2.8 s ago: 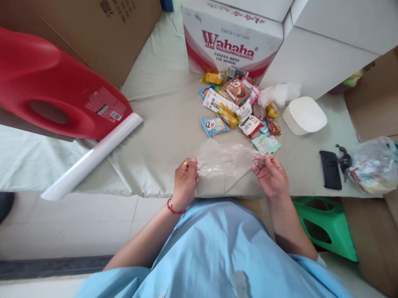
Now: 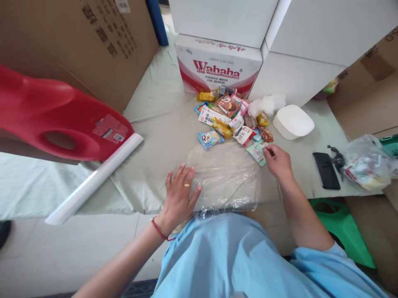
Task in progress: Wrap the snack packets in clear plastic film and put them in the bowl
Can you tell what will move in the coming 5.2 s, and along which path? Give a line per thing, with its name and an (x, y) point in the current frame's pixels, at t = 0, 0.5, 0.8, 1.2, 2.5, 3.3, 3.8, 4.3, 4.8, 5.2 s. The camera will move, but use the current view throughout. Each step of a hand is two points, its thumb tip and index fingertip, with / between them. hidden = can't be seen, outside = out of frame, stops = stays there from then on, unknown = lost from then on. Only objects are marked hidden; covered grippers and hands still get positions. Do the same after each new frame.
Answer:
clear plastic film sheet: (224, 178) (220, 175) (220, 175) (220, 175) (220, 175) (214, 171) (216, 176) (227, 172) (219, 170) (214, 167)
yellow snack packet: (222, 128) (225, 124) (222, 171) (218, 179) (224, 173) (221, 171) (220, 173) (227, 173) (219, 170) (213, 168)
left hand: (197, 186)/(197, 170) (207, 178)/(207, 163) (208, 178)/(208, 162) (208, 178)/(208, 163) (172, 166)/(171, 161) (207, 184)/(215, 182) (203, 174)/(198, 177) (227, 181)/(232, 175) (226, 184)/(230, 177) (187, 192)/(191, 186)
right hand: (263, 150)/(261, 152) (232, 130)/(228, 130) (231, 185)/(230, 189) (223, 183)/(217, 174) (249, 150)/(246, 148) (227, 180)/(215, 174) (226, 180)/(215, 180) (240, 178)/(232, 172) (230, 171)/(225, 170) (211, 186)/(207, 170)

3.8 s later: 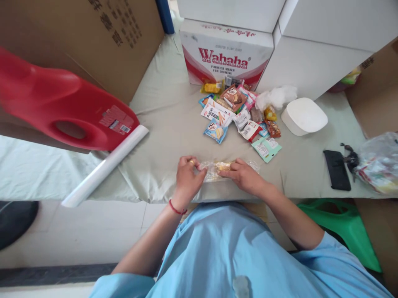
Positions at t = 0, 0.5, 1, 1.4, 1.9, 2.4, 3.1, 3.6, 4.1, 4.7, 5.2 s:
clear plastic film sheet: (218, 171) (230, 168) (222, 165) (216, 162) (312, 110) (291, 115) stops
yellow snack packet: (223, 168) (229, 168) (223, 164) (215, 162) (311, 111) (290, 115) stops
clear plastic film sheet: hidden hidden hidden hidden hidden hidden (250, 141) (235, 164) (225, 164) (234, 166) (237, 164)
left hand: (206, 168)/(200, 171) (229, 176)/(235, 171) (229, 179)/(233, 173) (189, 185)/(194, 179) (188, 180)/(191, 177) (187, 181)/(191, 179) (203, 176)/(206, 176) (224, 156)/(220, 164) (225, 160)/(220, 160) (213, 160)/(206, 158) (231, 166)/(229, 171)
right hand: (228, 175)/(217, 174) (242, 174)/(235, 167) (233, 166)/(228, 165) (214, 180)/(210, 164) (321, 115)/(320, 104) (298, 103)/(298, 101) (253, 147)/(256, 146) (251, 167)/(249, 167) (229, 171)/(226, 173) (252, 159)/(253, 161) (251, 155)/(252, 159)

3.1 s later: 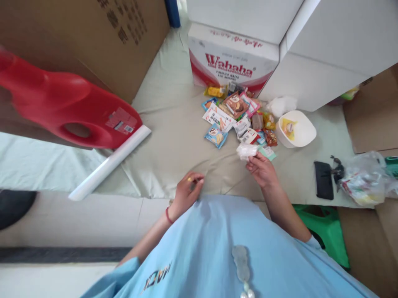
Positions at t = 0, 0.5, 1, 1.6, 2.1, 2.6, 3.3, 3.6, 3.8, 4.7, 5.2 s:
clear plastic film sheet: (247, 151) (231, 172) (222, 170) (230, 173) (233, 173) (222, 163) (216, 166) (212, 155) (222, 152) (227, 164) (216, 173)
left hand: (201, 181)/(204, 180) (222, 164)/(217, 170) (223, 168)/(218, 166) (211, 167)/(205, 163) (227, 175)/(225, 178) (201, 158)/(200, 163) (192, 157)/(189, 161) (178, 148)/(177, 153) (186, 155)/(186, 166) (204, 151)/(204, 154) (190, 156)/(191, 165)
right hand: (250, 157)/(252, 156) (246, 176)/(244, 175) (225, 177)/(222, 178) (247, 169)/(248, 170) (246, 168)/(247, 169) (266, 158)/(259, 157) (238, 172)/(241, 175) (243, 170)/(244, 172) (239, 170)/(240, 173) (232, 187)/(230, 187) (244, 177)/(245, 179)

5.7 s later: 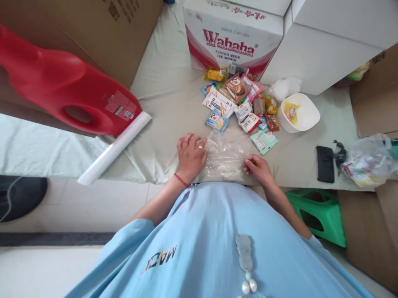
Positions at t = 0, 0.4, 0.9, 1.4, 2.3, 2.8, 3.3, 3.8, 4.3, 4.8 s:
clear plastic film sheet: (224, 156) (222, 154) (225, 156) (225, 156) (219, 165) (223, 158) (224, 153) (217, 149) (207, 152) (223, 156)
red and white snack packet: (251, 123) (251, 123) (251, 123) (269, 123) (221, 157) (221, 157) (224, 157) (224, 159) (216, 155) (224, 158)
left hand: (205, 151)/(206, 143) (192, 140)/(188, 136) (210, 161)/(209, 145) (211, 166)/(208, 147) (189, 180)/(202, 172) (197, 139)/(195, 148) (212, 158)/(218, 153) (217, 160)/(221, 157) (193, 137)/(182, 130) (224, 159)/(227, 155)
right hand: (243, 160)/(245, 162) (247, 162)/(248, 165) (265, 143)/(260, 135) (264, 132)/(266, 118) (241, 183)/(238, 181) (251, 154)/(250, 156) (234, 149)/(229, 148) (225, 150)/(218, 147) (219, 166)/(213, 162) (226, 177)/(218, 171)

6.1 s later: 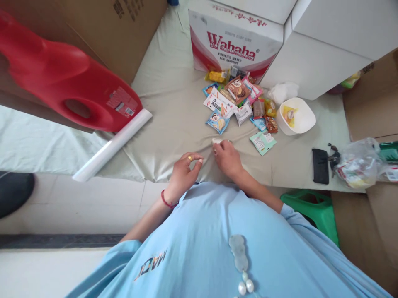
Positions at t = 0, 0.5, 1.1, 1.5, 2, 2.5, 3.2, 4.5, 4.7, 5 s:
clear plastic film sheet: (217, 143) (223, 154) (286, 124) (311, 112) stops
red and white snack packet: (217, 143) (223, 155) (283, 126) (311, 112) stops
clear plastic film sheet: hidden hidden hidden hidden (277, 95) (279, 118) (234, 158) (232, 158) (231, 160) (220, 160)
white plastic bowl: (296, 116) (296, 116) (296, 116) (297, 113) (307, 111) stops
left hand: (201, 160)/(203, 160) (228, 165)/(226, 159) (183, 163)/(183, 159) (186, 168)/(187, 165) (185, 168)/(187, 165) (186, 164)/(188, 163) (227, 153)/(225, 155) (214, 147)/(212, 154) (213, 146)/(211, 153) (205, 144)/(203, 151)
right hand: (216, 153)/(213, 150) (229, 161)/(225, 158) unknown

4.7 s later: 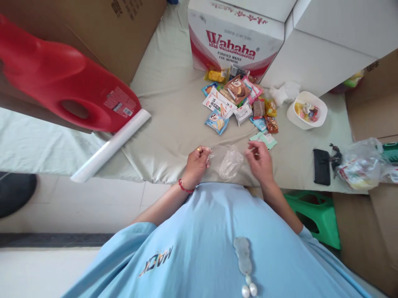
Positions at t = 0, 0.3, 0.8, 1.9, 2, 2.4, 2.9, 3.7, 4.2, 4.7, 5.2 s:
clear plastic film sheet: (229, 161) (218, 161) (215, 161) (218, 151) (218, 147) (232, 149) (221, 151) (226, 143) (215, 156) (220, 155) (222, 162)
left hand: (211, 147)/(210, 154) (203, 145)/(201, 152) (204, 147)/(201, 154) (199, 144)/(196, 143) (204, 150)/(194, 144) (221, 155)/(219, 159) (200, 141)/(199, 148) (232, 160)/(224, 156) (186, 162)/(184, 166) (188, 175)/(201, 166) (192, 177)/(197, 173)
right hand: (242, 153)/(244, 145) (230, 161)/(229, 162) (223, 157)/(218, 152) (233, 155)/(230, 154) (233, 156)/(229, 156) (232, 158)/(229, 154) (235, 155)/(233, 157) (230, 160)/(228, 161) (242, 164)/(241, 165) (239, 168)/(241, 168) (254, 164)/(255, 160)

